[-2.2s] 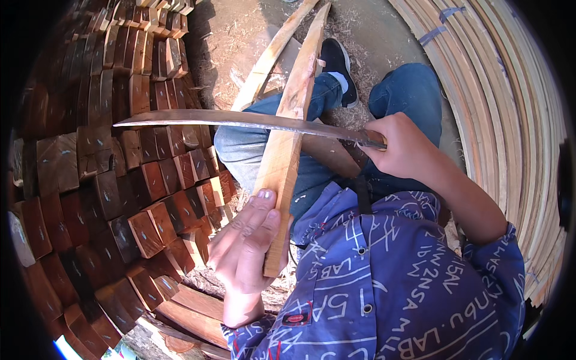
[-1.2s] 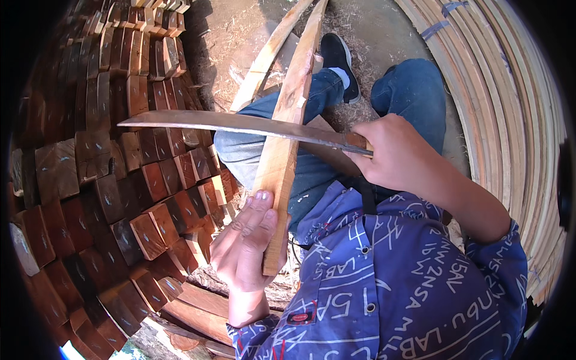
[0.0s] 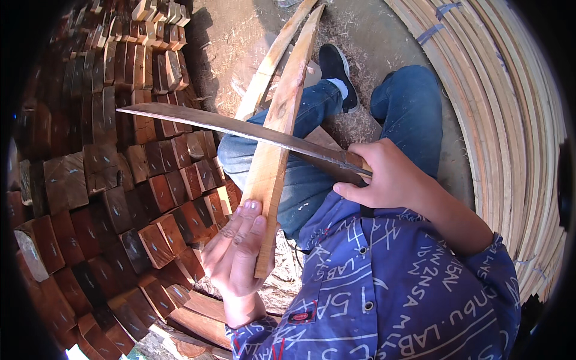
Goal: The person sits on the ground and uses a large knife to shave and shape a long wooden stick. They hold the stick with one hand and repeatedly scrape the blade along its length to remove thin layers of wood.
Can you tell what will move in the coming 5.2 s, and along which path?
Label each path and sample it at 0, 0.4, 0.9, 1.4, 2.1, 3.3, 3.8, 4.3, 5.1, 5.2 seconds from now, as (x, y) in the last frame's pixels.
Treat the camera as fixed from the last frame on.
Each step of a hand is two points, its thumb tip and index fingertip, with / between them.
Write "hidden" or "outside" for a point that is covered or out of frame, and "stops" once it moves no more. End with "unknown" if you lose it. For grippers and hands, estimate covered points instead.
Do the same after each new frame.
large machete knife: (248, 130) (240, 161) (235, 168) (237, 126) (277, 69) (183, 174) (186, 169) (204, 129) (223, 101) (222, 101)
tapered wooden plank with a knot: (273, 148) (271, 164) (276, 163) (257, 152) (251, 128) (253, 137) (260, 132) (266, 117) (260, 137) (261, 138)
left hand: (270, 222)/(258, 216) (264, 277)/(259, 276) (276, 258)/(273, 250) (261, 247)/(255, 242) (260, 240)/(236, 241) (244, 237)/(224, 236) (242, 234)/(224, 233) (237, 232)/(220, 227) (241, 234)/(222, 232) (240, 233)/(222, 232)
right hand: (341, 189)/(355, 171) (349, 203)/(359, 188) (350, 179)/(355, 174) (354, 152)/(355, 143) (356, 129)/(364, 129) (312, 182)/(316, 170) (309, 177)/(315, 167) (313, 168)/(323, 162) (324, 147)/(322, 140) (323, 150)/(321, 143)

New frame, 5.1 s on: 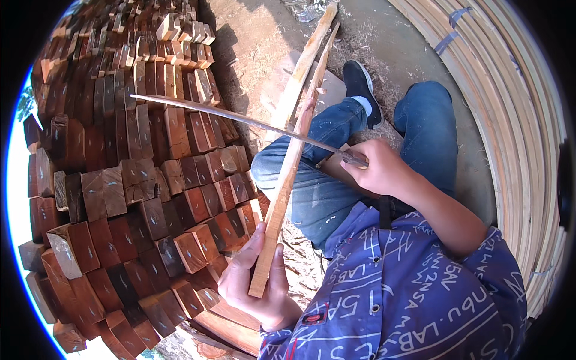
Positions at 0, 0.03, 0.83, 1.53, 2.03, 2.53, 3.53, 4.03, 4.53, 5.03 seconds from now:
large machete knife: (256, 123) (255, 123) (303, 96) (274, 116) (311, 92) (327, 116) (267, 162) (272, 186) (268, 179) (263, 173)
tapered wooden plank with a knot: (292, 160) (292, 161) (306, 168) (297, 153) (292, 156) (285, 176) (298, 167) (303, 169) (302, 165) (300, 161)
left hand: (274, 243)/(258, 240) (273, 242)/(258, 240) (293, 237)/(278, 229) (277, 232)/(265, 223) (281, 232)/(269, 227) (291, 241)/(280, 236) (307, 242)/(308, 241) (305, 242)/(306, 245) (303, 239)/(302, 239) (303, 235)/(301, 236)
right hand: (349, 165)/(347, 157) (348, 167)/(346, 160) (360, 152)/(366, 151) (352, 167)/(360, 163) (364, 141)/(370, 140) (368, 173)/(381, 176) (355, 203)/(369, 193) (355, 202)/(371, 195) (357, 197)/(364, 191) (353, 196)/(361, 191)

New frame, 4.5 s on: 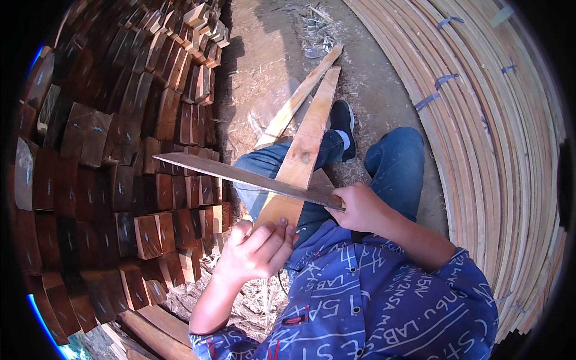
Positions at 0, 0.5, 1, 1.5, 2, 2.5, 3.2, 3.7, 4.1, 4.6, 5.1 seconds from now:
large machete knife: (254, 179) (252, 171) (249, 167) (246, 160) (313, 117) (261, 141) (321, 124) (292, 128) (233, 189) (260, 160) (236, 193)
tapered wooden plank with a knot: (300, 164) (301, 159) (301, 157) (299, 150) (302, 141) (286, 151) (276, 146) (275, 179) (296, 184) stops
left hand: (286, 233)/(285, 233) (289, 228)/(287, 227) (287, 226)/(285, 224) (280, 218)/(279, 217) (288, 213)/(283, 213) (271, 221)/(269, 213) (259, 192)/(249, 179) (238, 233)/(231, 223) (277, 245)/(264, 244) (274, 245)/(260, 250) (283, 251)/(269, 253)
right hand: (333, 210)/(339, 205) (330, 207)/(337, 204) (330, 200)/(337, 197) (329, 195)/(329, 189) (343, 179)/(348, 178) (335, 174)/(340, 174) (350, 187)/(357, 187) (337, 211)/(351, 211) (322, 212)/(328, 206) (324, 214)/(330, 205) (328, 210)/(333, 205)

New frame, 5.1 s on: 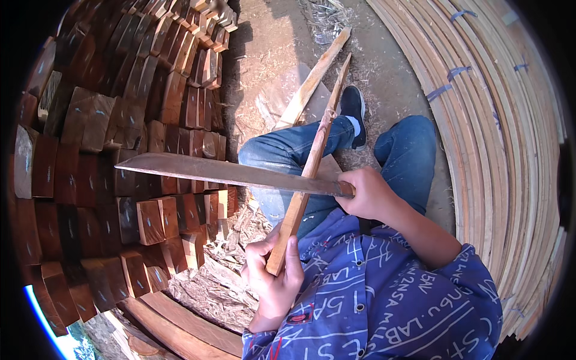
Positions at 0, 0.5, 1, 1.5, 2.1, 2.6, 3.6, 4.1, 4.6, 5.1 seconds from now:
large machete knife: (243, 175) (332, 108) (261, 135) (244, 178) (252, 175) (252, 169) (273, 141) (325, 109) (241, 163) (245, 153)
tapered wooden plank with a knot: (311, 165) (316, 166) (317, 155) (316, 159) (319, 164) (314, 161) (314, 154) (320, 159) (314, 153) (297, 160)
left hand: (291, 237)/(276, 239) (300, 234)/(284, 240) (298, 229)/(278, 235) (301, 236)/(284, 241) (302, 236)/(287, 241) (296, 232)/(280, 236) (294, 231)/(278, 235) (300, 234)/(284, 237) (284, 227)/(270, 231) (263, 220)/(250, 224)
right hand: (338, 196)/(344, 191) (365, 167)/(371, 168) (334, 202)/(343, 197) (343, 200)/(349, 193) (337, 218)/(345, 212) (337, 215)/(344, 209) (336, 194)/(344, 192) (360, 168)/(365, 168) (333, 191)/(338, 183) (311, 200)/(318, 195)

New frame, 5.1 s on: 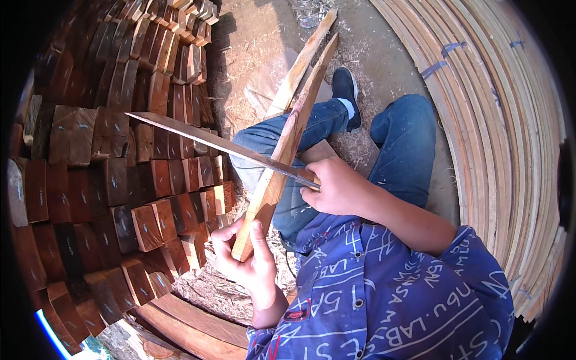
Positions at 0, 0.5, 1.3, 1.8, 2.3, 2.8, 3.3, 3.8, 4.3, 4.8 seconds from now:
large machete knife: (232, 148) (224, 164) (225, 182) (217, 185) (214, 186) (219, 163) (264, 121) (262, 128) (274, 101) (263, 101)
tapered wooden plank with a knot: (285, 151) (282, 156) (298, 157) (296, 158) (293, 159) (294, 150) (287, 157) (282, 160) (286, 143) (291, 136)
left hand: (254, 219)/(241, 224) (242, 230)/(237, 233) (259, 233)/(252, 239) (256, 232)/(247, 237) (254, 230)/(248, 237) (262, 227)/(253, 231) (267, 218)/(258, 220) (263, 218)/(255, 218) (257, 204)/(248, 203) (262, 199)/(244, 192)
right hand: (305, 192)/(313, 186) (300, 191)/(306, 185) (315, 201)/(320, 195) (312, 199)/(318, 193) (311, 194)/(317, 191) (315, 180)/(321, 177) (336, 162)/(344, 161) (328, 170)/(337, 168) (335, 149)/(343, 148) (328, 146)/(333, 146)

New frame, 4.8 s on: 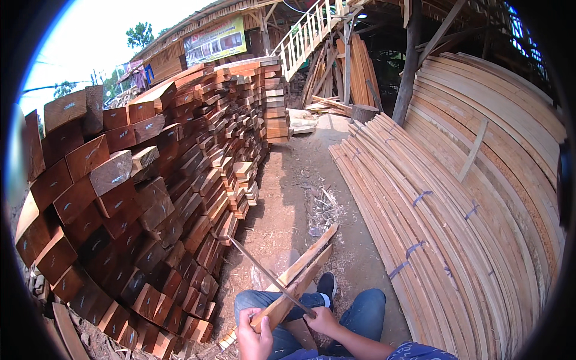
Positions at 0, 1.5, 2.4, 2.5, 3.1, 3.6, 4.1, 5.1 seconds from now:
large machete knife: (272, 278) (243, 286) (242, 287) (272, 277) (273, 281) (300, 277) (296, 280) (274, 281)
left hand: (266, 318)/(258, 311) (273, 322)/(265, 315) (270, 323)/(261, 317) (274, 328)/(266, 320) (257, 318)/(248, 314) (263, 319)/(255, 314) (253, 319)/(241, 316) (256, 321)/(246, 318)
right hand: (305, 317)/(309, 318) (301, 323)/(302, 320) (298, 327)/(301, 327) (308, 322)/(311, 324) (309, 320)/(312, 319) (321, 317)/(324, 319) (319, 316)/(322, 318) (308, 319)/(310, 319)

